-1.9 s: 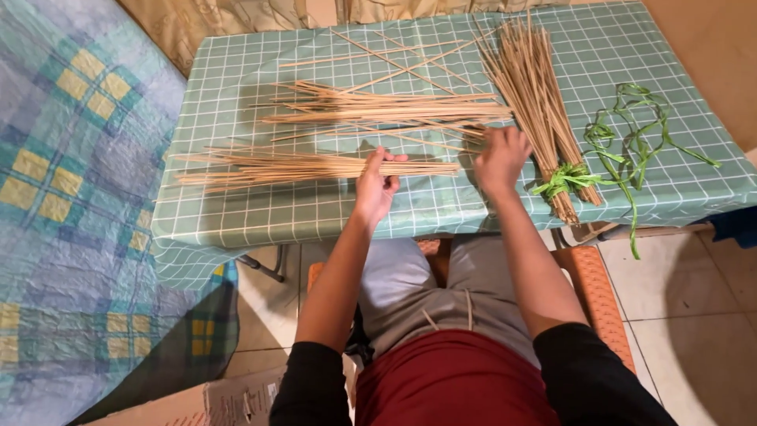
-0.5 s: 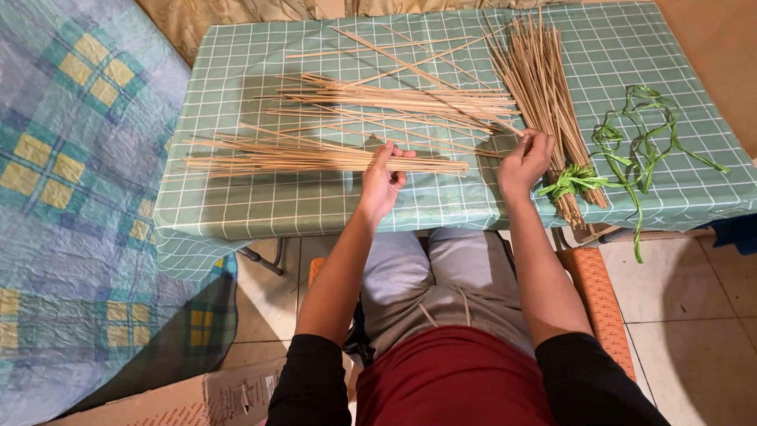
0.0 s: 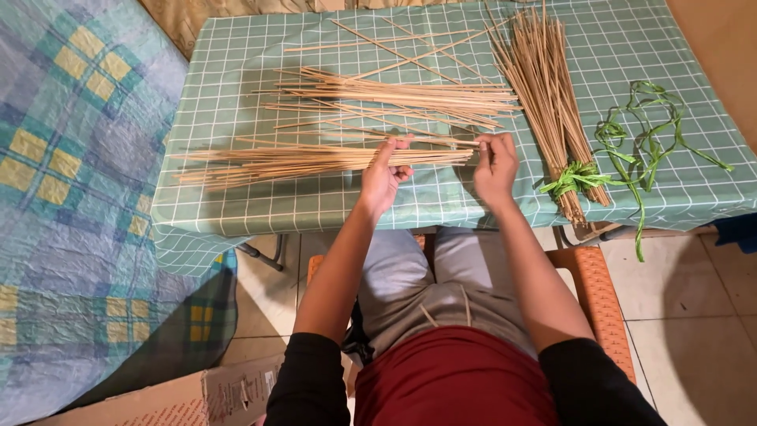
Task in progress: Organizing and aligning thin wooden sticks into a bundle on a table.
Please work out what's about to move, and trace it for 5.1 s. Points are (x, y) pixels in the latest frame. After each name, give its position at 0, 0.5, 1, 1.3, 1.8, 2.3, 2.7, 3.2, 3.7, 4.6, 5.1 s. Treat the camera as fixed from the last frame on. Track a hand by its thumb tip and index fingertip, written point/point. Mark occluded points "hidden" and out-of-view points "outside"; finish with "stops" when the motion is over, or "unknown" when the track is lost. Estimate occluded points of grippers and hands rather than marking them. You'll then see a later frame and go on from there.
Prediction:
bundle of thin wooden sticks: (325, 160) (328, 159) (330, 157) (330, 155) (324, 159) (316, 160) (317, 158) (311, 154) (307, 154) (325, 158) (318, 160)
left hand: (391, 138)/(402, 146) (390, 140)/(400, 151) (390, 140)/(399, 151) (389, 139)/(398, 150) (384, 137)/(385, 137) (376, 134)/(400, 144) (381, 132)/(399, 142) (389, 134)/(406, 146) (387, 134)/(407, 141) (390, 147)/(399, 144) (400, 147)/(415, 143)
right hand: (484, 143)/(476, 143) (476, 146)/(468, 147) (476, 146)/(468, 149) (477, 147)/(468, 148) (469, 150)/(458, 150) (469, 147)/(481, 143) (473, 144)/(468, 144) (454, 154)/(448, 144) (448, 160)/(446, 158) (423, 174)/(430, 152) (432, 171)/(440, 165)

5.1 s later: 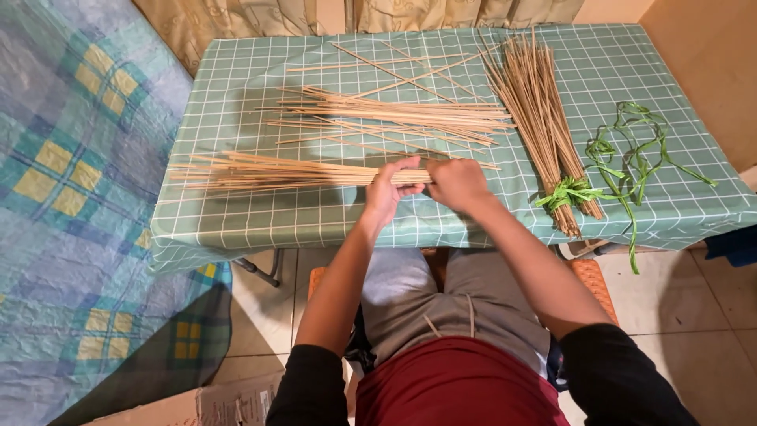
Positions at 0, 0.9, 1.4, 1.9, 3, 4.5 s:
thin wooden stick: hidden (387, 129) (344, 156) hidden hidden hidden
left hand: (399, 163)/(413, 158) (397, 165)/(405, 158) (388, 154)/(405, 159) (382, 154)/(396, 161) stops
right hand: (430, 185)/(438, 180) (497, 153)/(496, 151) (462, 173)/(462, 171) (461, 165)/(462, 157) (426, 244)/(431, 217) (500, 150)/(500, 148)

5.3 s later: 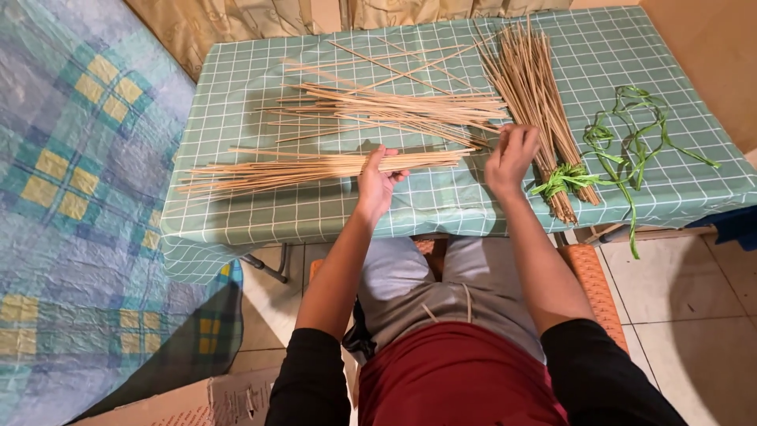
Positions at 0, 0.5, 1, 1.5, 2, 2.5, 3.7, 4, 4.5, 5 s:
thin wooden stick: (393, 98) (357, 153) (348, 149) hidden hidden hidden hidden hidden hidden hidden
thin wooden stick: hidden hidden hidden hidden hidden hidden (398, 109) (357, 147) hidden hidden
left hand: (378, 146)/(392, 151) (382, 147)/(393, 139) (387, 150)/(393, 145) (378, 146)/(390, 154) (377, 143)/(390, 151) (374, 143)/(388, 151) (375, 145)/(390, 150) (381, 147)/(389, 136) (374, 144)/(391, 147) (375, 144)/(389, 151)
right hand: (506, 133)/(501, 135) (481, 152)/(475, 147) (472, 153)/(463, 148) (462, 141)/(472, 128) (461, 145)/(471, 125) (467, 142)/(459, 135) (509, 137)/(507, 139) (485, 137)/(479, 140) (471, 139)/(468, 135) (469, 144)/(473, 132)

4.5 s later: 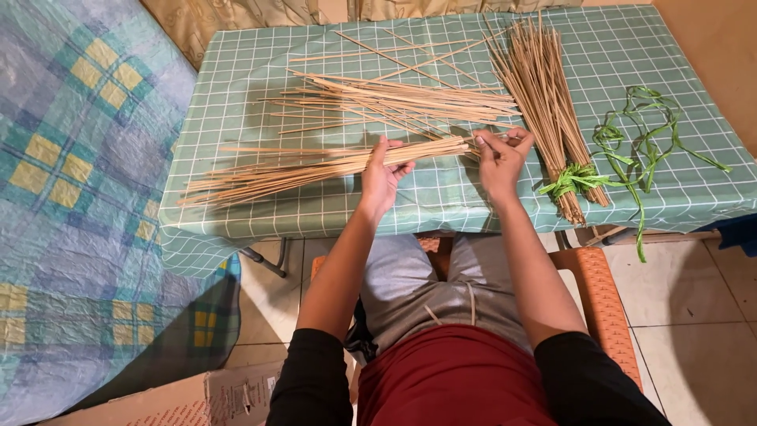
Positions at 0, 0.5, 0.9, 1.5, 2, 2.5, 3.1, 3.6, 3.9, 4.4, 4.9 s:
right hand: (480, 136)/(477, 132) (477, 140)/(482, 128) (480, 141)/(487, 129) (486, 157)/(474, 134) (475, 156)/(472, 151) (471, 145)/(465, 144) (474, 140)/(473, 134) (470, 158)/(466, 143) (473, 154)/(471, 152) (499, 142)/(497, 140) (534, 143)/(535, 143)

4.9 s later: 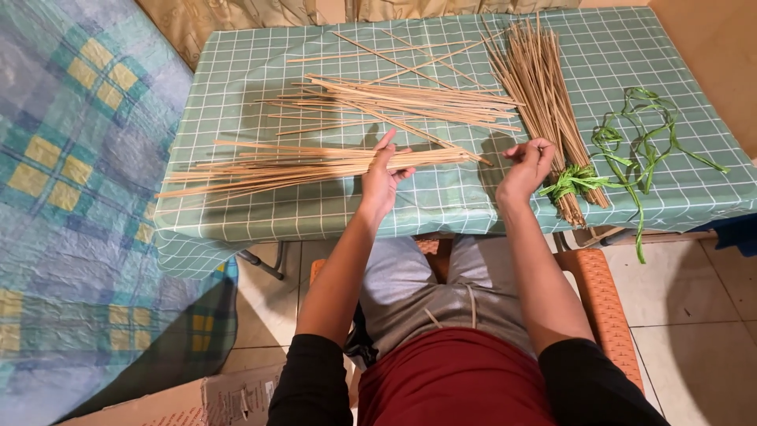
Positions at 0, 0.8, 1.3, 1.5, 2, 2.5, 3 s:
thin wooden stick: (420, 116) (456, 109) (361, 148) (356, 146) (355, 147) hidden hidden
left hand: (391, 146)/(392, 132) (391, 146)/(396, 134) (393, 147)/(399, 137) (395, 147)/(400, 137) (390, 143)/(407, 147) stops
right hand: (532, 143)/(533, 143) (577, 143)/(579, 146) (495, 155)/(491, 159) (477, 149)/(480, 154) (483, 150)/(491, 144) (495, 153)/(509, 140) (487, 148)/(503, 150)

